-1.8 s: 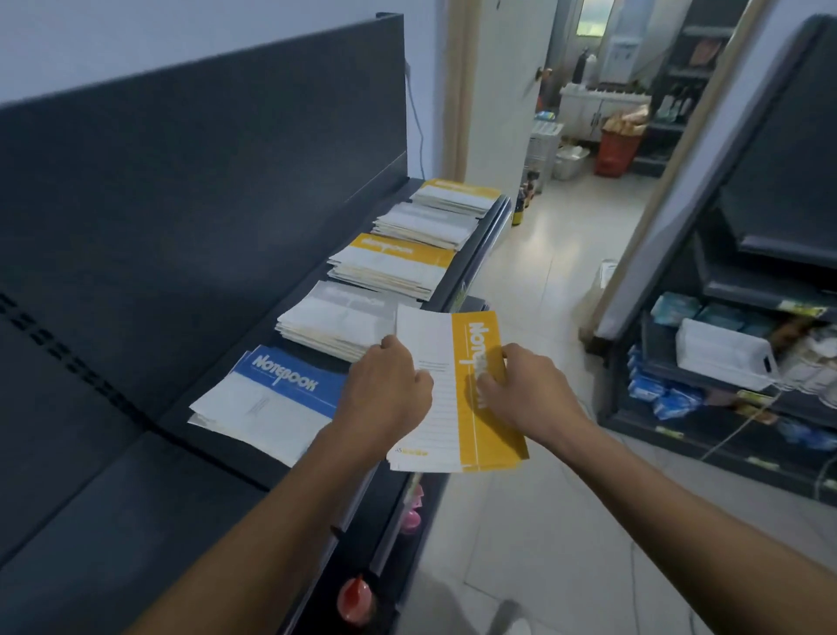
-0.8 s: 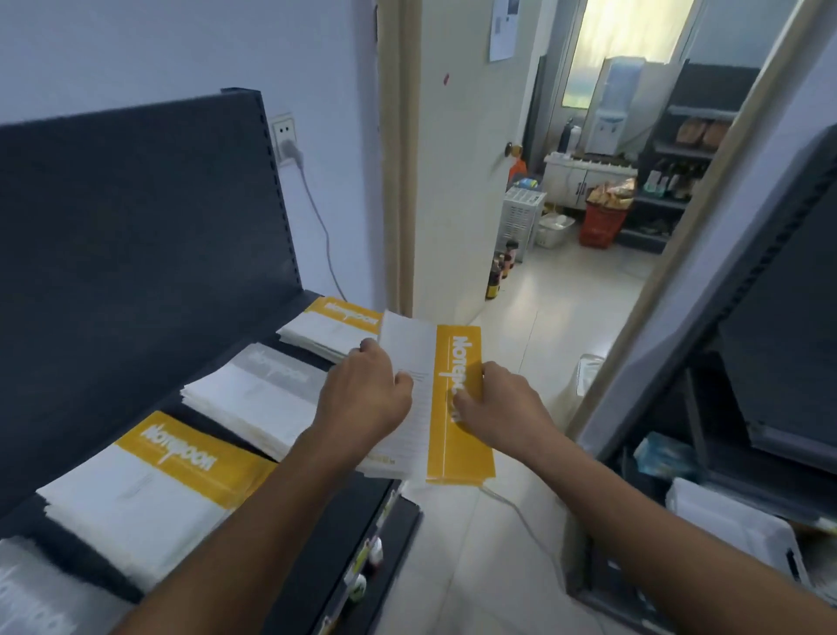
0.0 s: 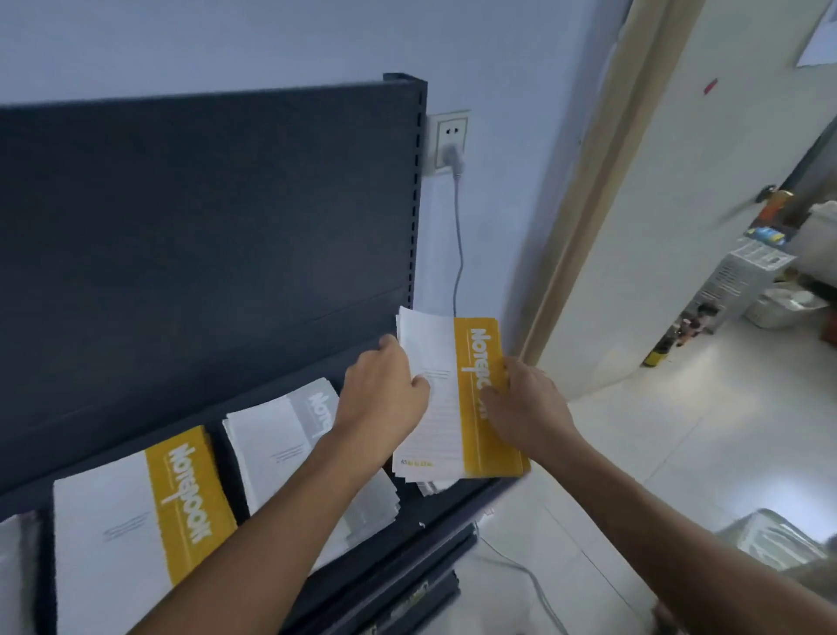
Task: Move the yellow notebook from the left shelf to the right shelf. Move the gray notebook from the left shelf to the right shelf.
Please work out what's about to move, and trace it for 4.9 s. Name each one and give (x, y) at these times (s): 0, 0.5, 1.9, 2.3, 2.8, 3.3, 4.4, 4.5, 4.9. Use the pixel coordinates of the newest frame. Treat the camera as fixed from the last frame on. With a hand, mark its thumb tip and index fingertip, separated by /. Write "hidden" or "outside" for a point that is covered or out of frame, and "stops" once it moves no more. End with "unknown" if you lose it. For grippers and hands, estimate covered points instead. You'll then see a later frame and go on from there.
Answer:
thin bunch of yellow notebooks: (454, 395) (438, 380) hidden hidden hidden hidden hidden hidden hidden
left hand: (414, 369)/(397, 363) (406, 370)/(387, 366) outside unknown
right hand: (492, 382)/(492, 375) (456, 353)/(458, 343) outside outside unknown

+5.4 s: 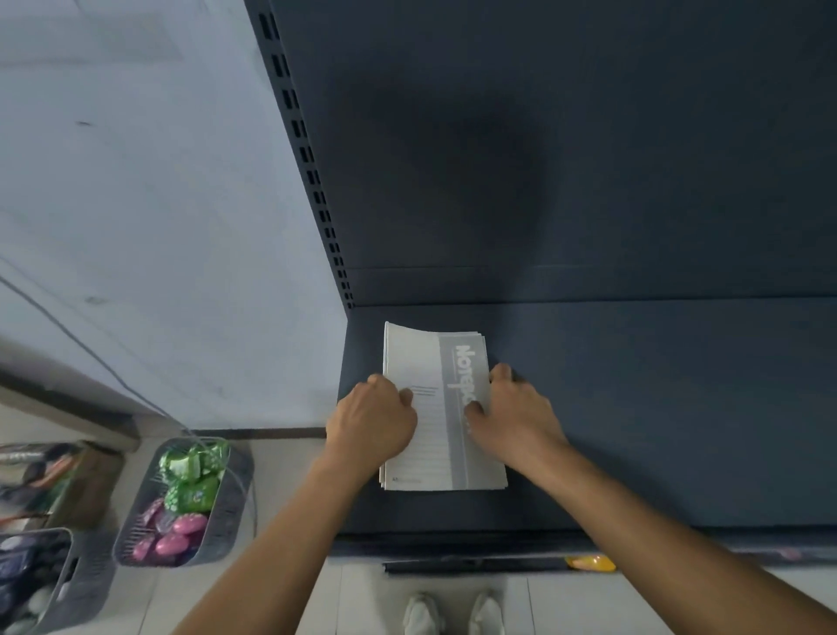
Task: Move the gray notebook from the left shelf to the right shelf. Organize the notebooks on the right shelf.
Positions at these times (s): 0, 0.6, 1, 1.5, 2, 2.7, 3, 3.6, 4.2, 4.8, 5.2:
thin bunch of gray notebooks: (439, 408) (520, 391) (726, 429) outside outside outside outside outside outside hidden hidden
left hand: (400, 384)/(383, 399) (489, 359)/(461, 359) (707, 379)/(668, 372) outside outside outside outside outside outside outside outside
right hand: (474, 395)/(488, 385) (567, 378)/(582, 370) (807, 427)/(827, 420) outside outside outside outside outside outside outside outside

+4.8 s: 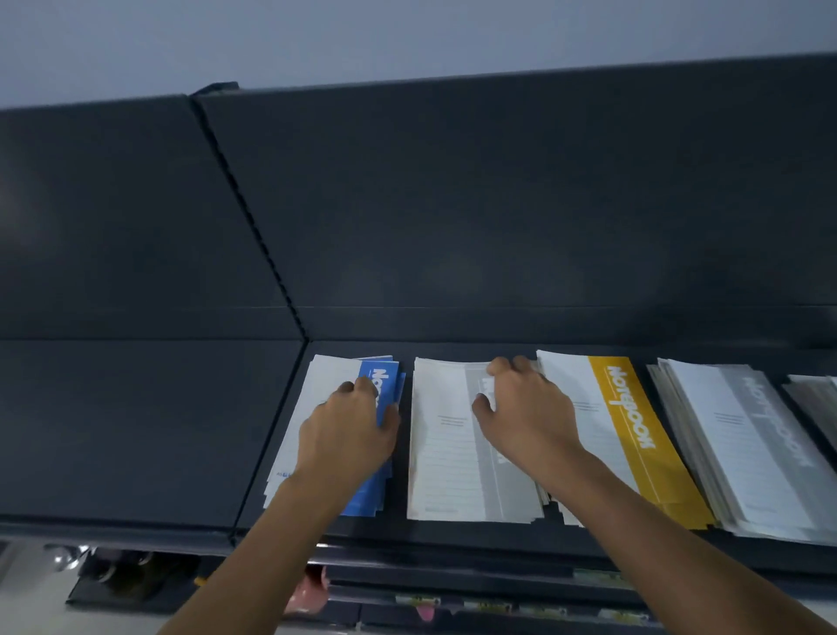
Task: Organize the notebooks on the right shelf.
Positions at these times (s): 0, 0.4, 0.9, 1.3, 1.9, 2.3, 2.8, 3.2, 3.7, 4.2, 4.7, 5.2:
stack of blue notebooks: (333, 429) (333, 429) (338, 435) (332, 424) (313, 376) (322, 381) (335, 422) (335, 428) (320, 426) stops
stack of gray notebooks: (468, 441) (468, 441) (468, 441) (468, 441) (468, 441) (468, 441) (468, 441) (468, 441) (468, 441) (468, 434) (458, 404) (452, 401)
left hand: (391, 395)/(371, 392) (311, 388)/(299, 379) (320, 407)/(297, 400) (303, 409)/(299, 386) (281, 393)/(264, 321) (277, 391)/(280, 347) (296, 399)/(293, 396) (295, 400)/(285, 395) (424, 390)/(408, 377) (454, 411)/(417, 400) (443, 402)/(418, 371) (435, 422)/(412, 353)
right hand: (482, 387)/(490, 367) (376, 391)/(388, 378) (355, 414)/(371, 402) (357, 414)/(375, 396) (346, 383)/(351, 361) (352, 400)/(357, 380) (368, 412)/(370, 412) (362, 410)/(370, 408) (486, 386)/(506, 384) (486, 404)/(505, 393) (488, 389)/(495, 357) (471, 411)/(501, 364)

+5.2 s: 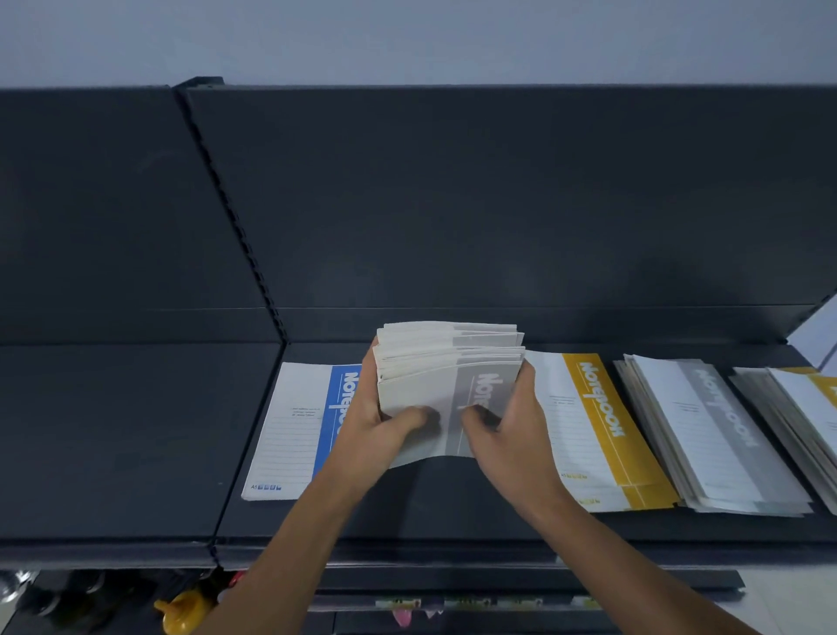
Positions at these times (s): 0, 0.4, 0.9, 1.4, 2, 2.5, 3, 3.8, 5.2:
stack of gray notebooks: (447, 395) (452, 393) (454, 392) (450, 427) (443, 428) stops
stack of yellow notebooks: (595, 429) (595, 429) (595, 429) (595, 429) (595, 429) (583, 433) (587, 429) (616, 397) (585, 427)
left hand: (428, 417)/(403, 351) (429, 399)/(416, 341) (424, 387)/(414, 375) (425, 398)/(399, 416) (477, 371)/(451, 349) (559, 402)/(532, 397) (580, 396)/(543, 387) (597, 410)/(572, 354) (562, 395)/(529, 362)
right hand: (463, 406)/(491, 359) (472, 402)/(492, 356) (480, 401)/(493, 365) (475, 423)/(479, 422) (548, 378)/(559, 362) (597, 413)/(611, 410) (609, 413)/(611, 404) (638, 418)/(658, 377) (613, 409)/(618, 404)

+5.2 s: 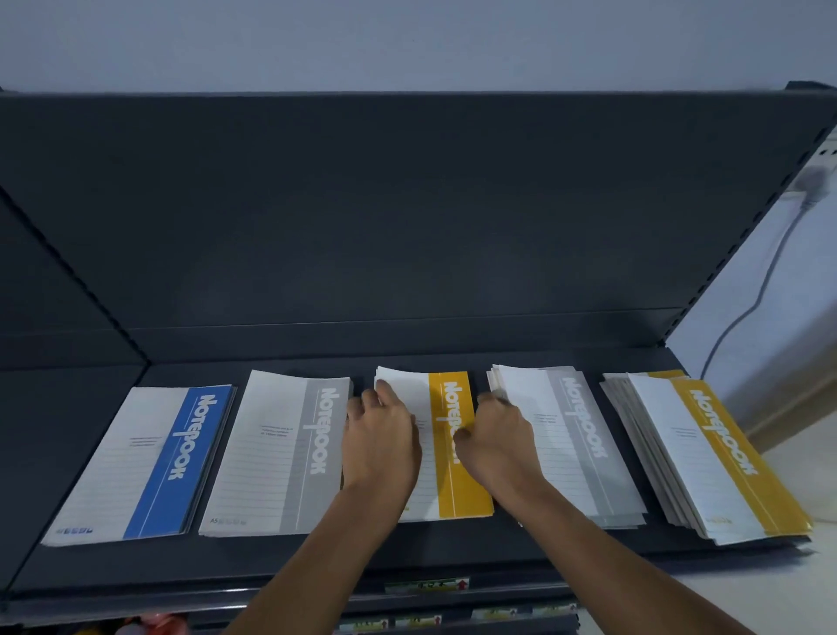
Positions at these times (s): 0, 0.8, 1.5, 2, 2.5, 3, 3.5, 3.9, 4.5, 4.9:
stack of gray notebooks: (569, 443) (560, 448) (600, 382) (596, 401) (584, 432) (569, 438) stops
stack of yellow notebooks: (706, 454) (706, 454) (706, 454) (706, 454) (706, 454) (706, 454) (706, 454) (683, 458) (700, 445) (710, 384)
left hand: (411, 412)/(381, 378) (537, 425)/(494, 407) (574, 405)/(549, 359) (574, 417)/(549, 378) (553, 408)/(519, 402) (542, 412)/(506, 408) (613, 407)/(583, 370) (697, 442)/(645, 398) (710, 416)/(670, 404) (746, 398)/(710, 347)
right hand: (465, 423)/(469, 418) (582, 428)/(593, 417) (610, 411)/(645, 370) (604, 428)/(637, 384) (615, 414)/(611, 409) (585, 426)/(598, 420) (657, 400)/(659, 382) (716, 431)/(723, 419) (751, 426)/(753, 413) (757, 403)/(787, 366)

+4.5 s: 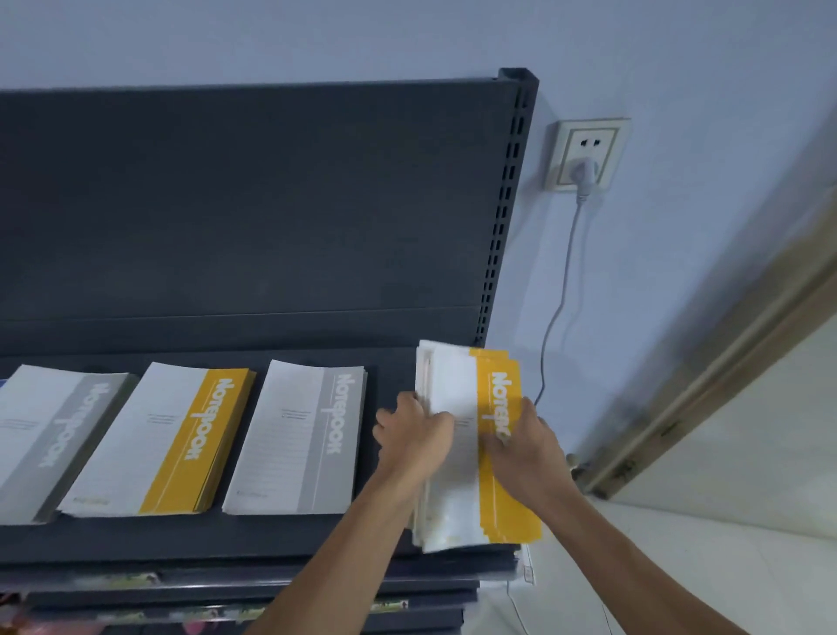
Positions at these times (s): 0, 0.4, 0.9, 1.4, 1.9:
stack of yellow notebooks: (471, 445) (456, 384) (456, 394) (450, 415) (447, 435)
left hand: (443, 417)/(423, 403) (433, 399)/(413, 346) (439, 412)/(414, 359) (426, 385)/(399, 382) (428, 407)/(399, 406)
right hand: (489, 427)/(502, 414) (468, 405)/(500, 367) (468, 429)/(500, 373) (478, 408)/(481, 410) (474, 424)/(483, 433)

